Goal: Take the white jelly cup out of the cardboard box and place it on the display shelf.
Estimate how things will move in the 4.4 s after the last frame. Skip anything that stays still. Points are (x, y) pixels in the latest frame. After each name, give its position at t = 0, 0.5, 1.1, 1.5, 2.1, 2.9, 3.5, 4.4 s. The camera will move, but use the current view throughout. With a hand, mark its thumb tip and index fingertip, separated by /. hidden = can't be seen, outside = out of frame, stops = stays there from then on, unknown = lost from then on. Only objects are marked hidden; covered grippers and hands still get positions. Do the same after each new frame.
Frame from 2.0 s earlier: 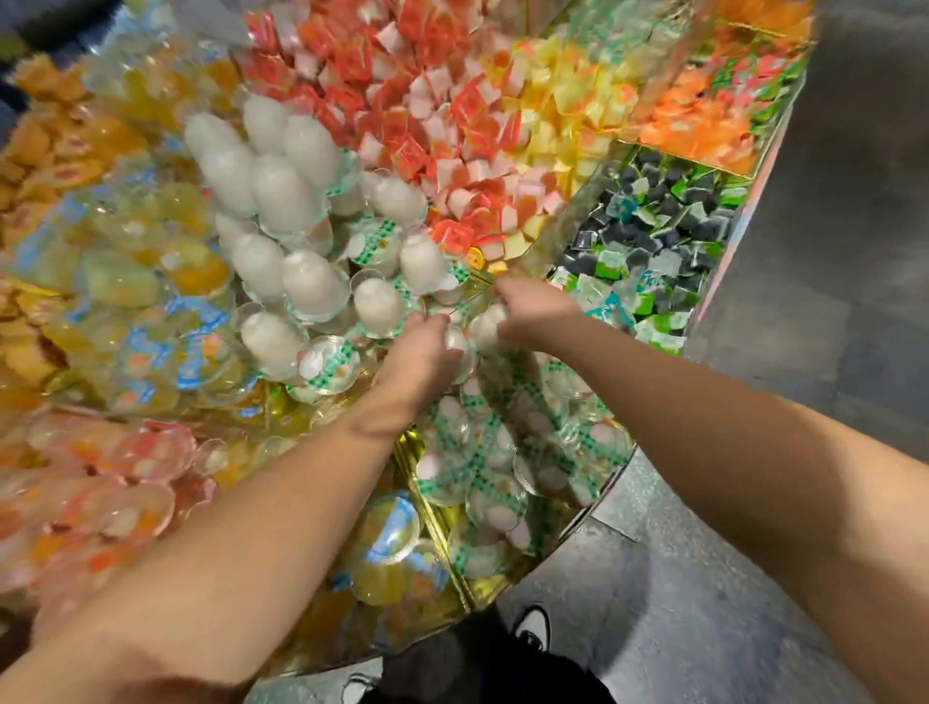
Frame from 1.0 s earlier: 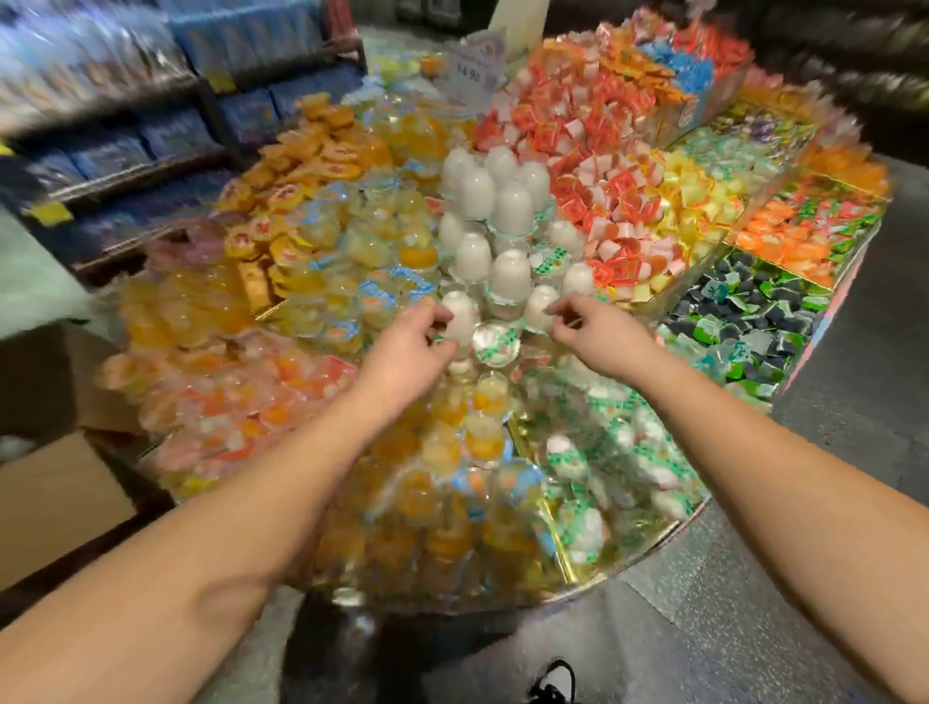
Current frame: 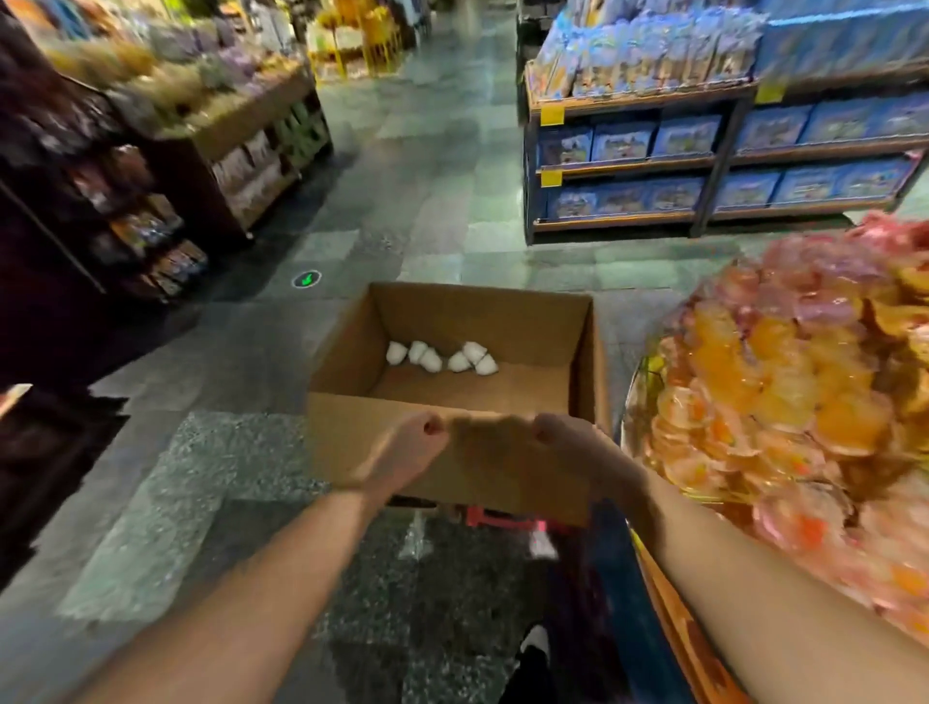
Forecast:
white jelly cup: (475, 351) (475, 351) (475, 351) (476, 351) (446, 331) (550, 371) outside hidden
white jelly cup: (486, 364) (486, 364) (486, 364) (486, 364) (488, 364) (570, 419) hidden hidden
left hand: (443, 430)/(442, 435) (430, 352)/(429, 356) (462, 334)/(453, 340) (472, 339)/(465, 347) (438, 326)/(435, 326) (542, 355)/(547, 349) outside unknown
right hand: (538, 439)/(533, 441) (520, 373)/(525, 380) (476, 366)/(479, 381) (471, 368)/(476, 377) (474, 367)/(481, 385) (580, 434)/(603, 436) unknown

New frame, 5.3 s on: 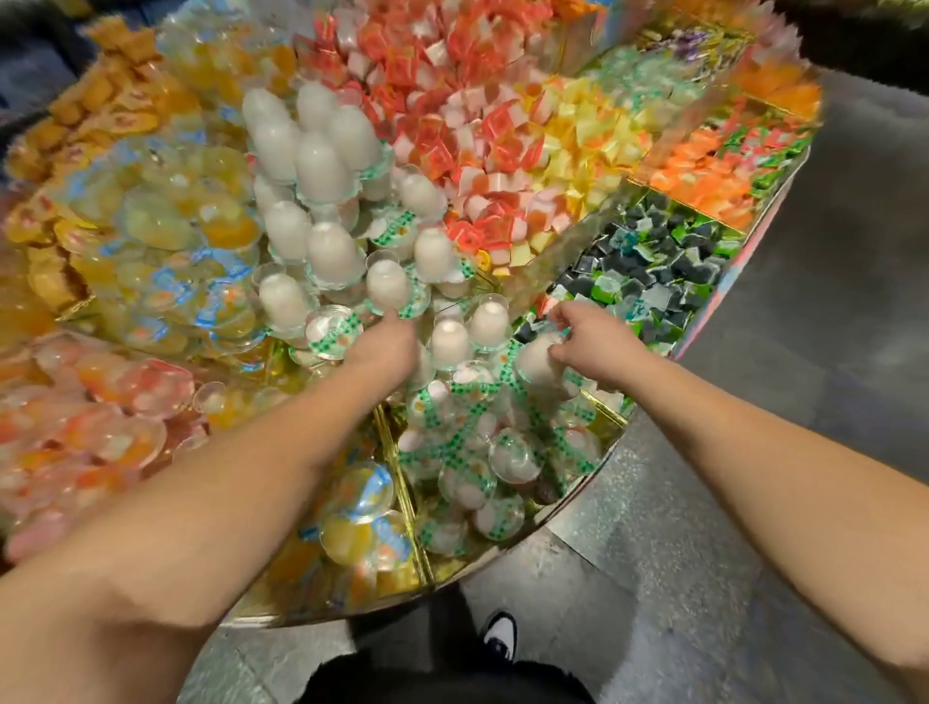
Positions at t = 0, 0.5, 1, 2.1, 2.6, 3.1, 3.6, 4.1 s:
white jelly cup: (539, 360) (515, 353) (513, 353) hidden hidden hidden hidden hidden
left hand: (398, 342)/(404, 328) (389, 350)/(398, 335) (400, 358)/(400, 327) outside outside outside outside outside
right hand: (555, 347)/(553, 317) (514, 341)/(517, 315) (505, 355)/(514, 316) outside outside outside outside outside

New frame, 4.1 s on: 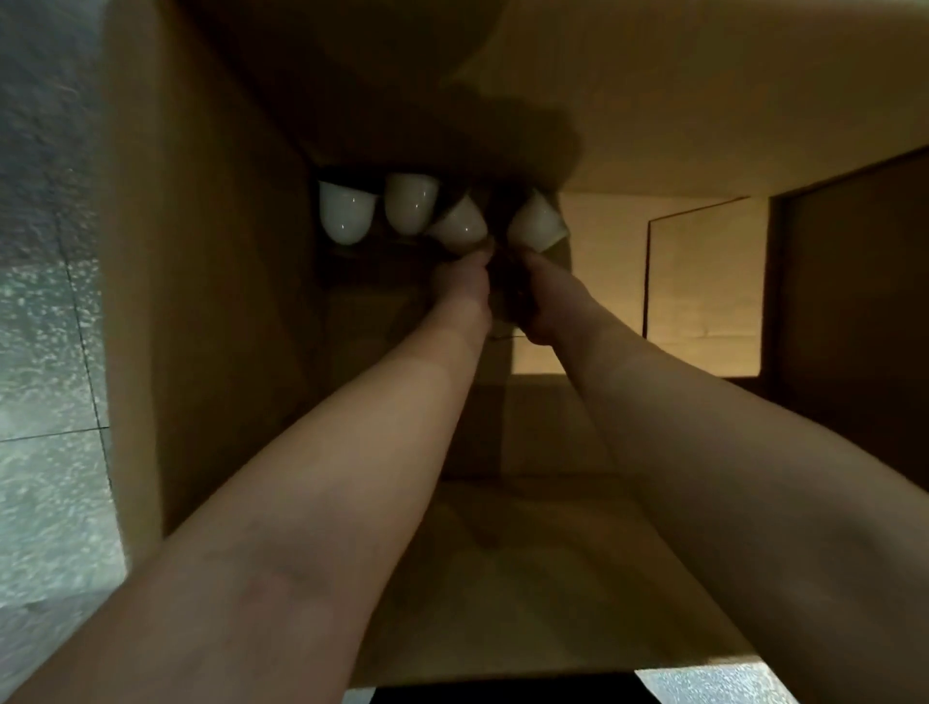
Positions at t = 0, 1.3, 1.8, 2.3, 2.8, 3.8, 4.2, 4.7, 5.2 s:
white jelly cup: (460, 224) outside hidden hidden hidden outside outside outside hidden
white jelly cup: (536, 224) outside hidden hidden outside outside outside outside hidden
left hand: (495, 248)/(490, 257) outside unknown
right hand: (508, 244)/(496, 262) outside unknown

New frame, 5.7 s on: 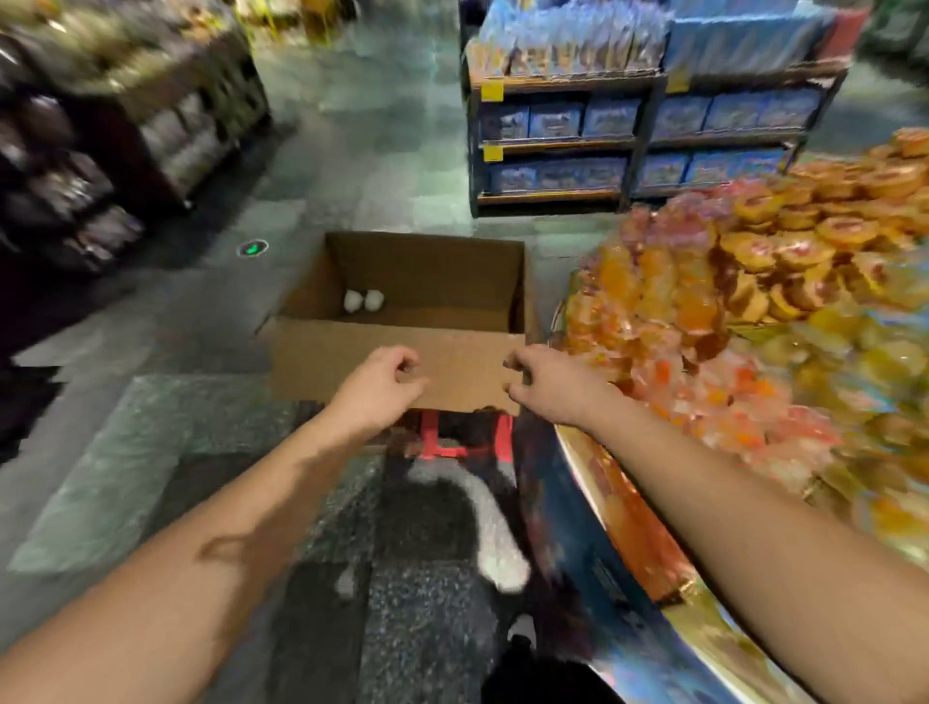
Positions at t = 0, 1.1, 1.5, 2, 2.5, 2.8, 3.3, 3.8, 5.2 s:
white jelly cup: (353, 300) (353, 300) (353, 300) (353, 300) (362, 309) (369, 292) (440, 285) (682, 507) outside
white jelly cup: (373, 300) (373, 300) (373, 300) (373, 300) (387, 309) (407, 302) (480, 326) (733, 675) outside
left hand: (426, 378)/(416, 361) (336, 280)/(335, 288) (352, 298)/(340, 303) (360, 315)/(350, 318) (370, 319)/(366, 327) (364, 303)/(360, 307) (430, 291)/(435, 281) (671, 481)/(713, 464) outside
right hand: (509, 384)/(512, 367) (381, 293)/(388, 301) (369, 301)/(371, 307) (364, 307)/(367, 318) (385, 316)/(383, 323) (409, 303)/(421, 313) (483, 338)/(495, 335) outside outside

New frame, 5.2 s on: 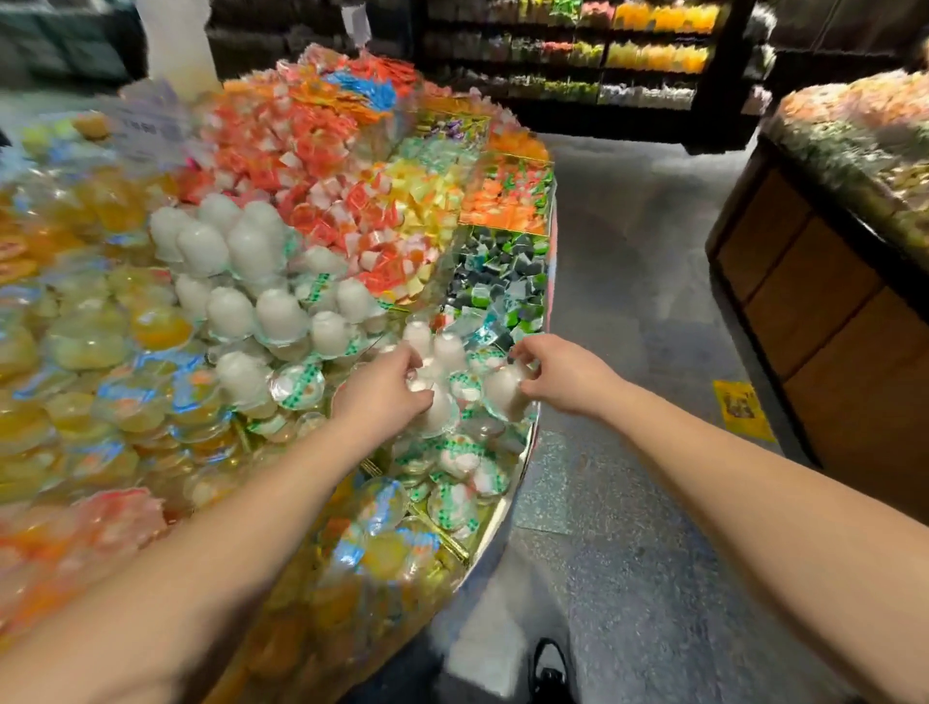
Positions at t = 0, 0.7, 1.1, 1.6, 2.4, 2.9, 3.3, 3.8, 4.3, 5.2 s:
white jelly cup: (434, 408) (463, 390) (461, 393) (461, 395) hidden hidden hidden hidden hidden hidden
white jelly cup: (507, 390) (478, 367) (472, 372) (478, 368) hidden hidden hidden hidden hidden hidden
left hand: (430, 393)/(420, 367) (449, 378)/(444, 383) (446, 397)/(443, 398) (412, 402)/(399, 394) unknown
right hand: (520, 383)/(512, 352) (482, 362)/(463, 346) (468, 370)/(453, 351) (457, 345)/(447, 322) outside unknown

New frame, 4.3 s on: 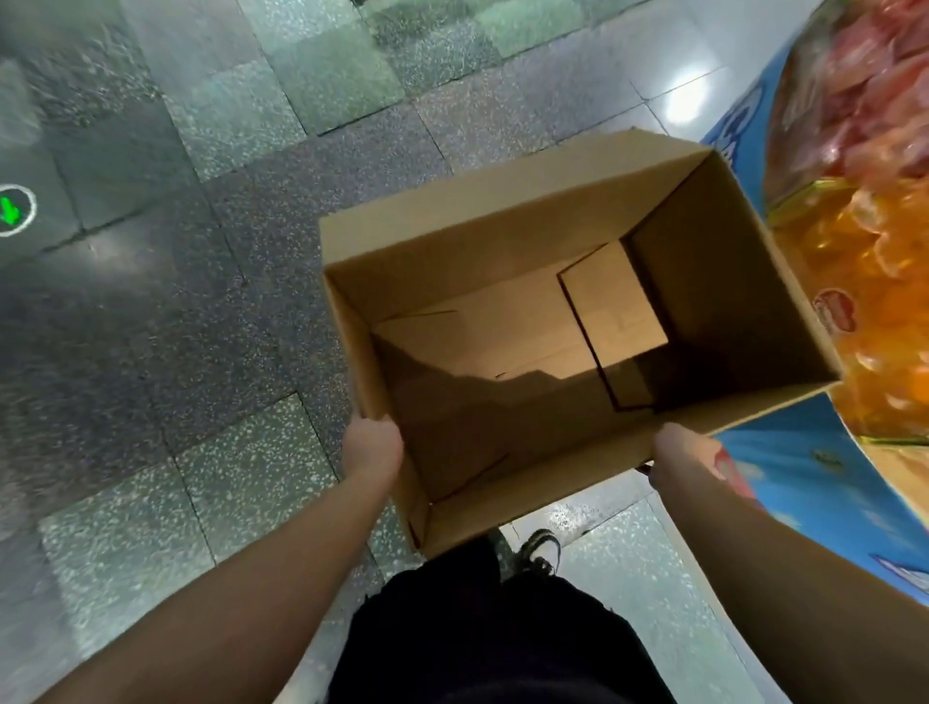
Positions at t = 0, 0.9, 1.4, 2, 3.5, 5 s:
open brown cardboard box: (552, 341) (515, 354) (534, 410) (616, 580) outside outside
left hand: (381, 418)/(364, 421) (337, 510)/(326, 510) (293, 646)/(284, 634) outside outside outside
right hand: (649, 432)/(658, 430) (661, 545)/(668, 520) (685, 665)/(685, 640) outside outside outside

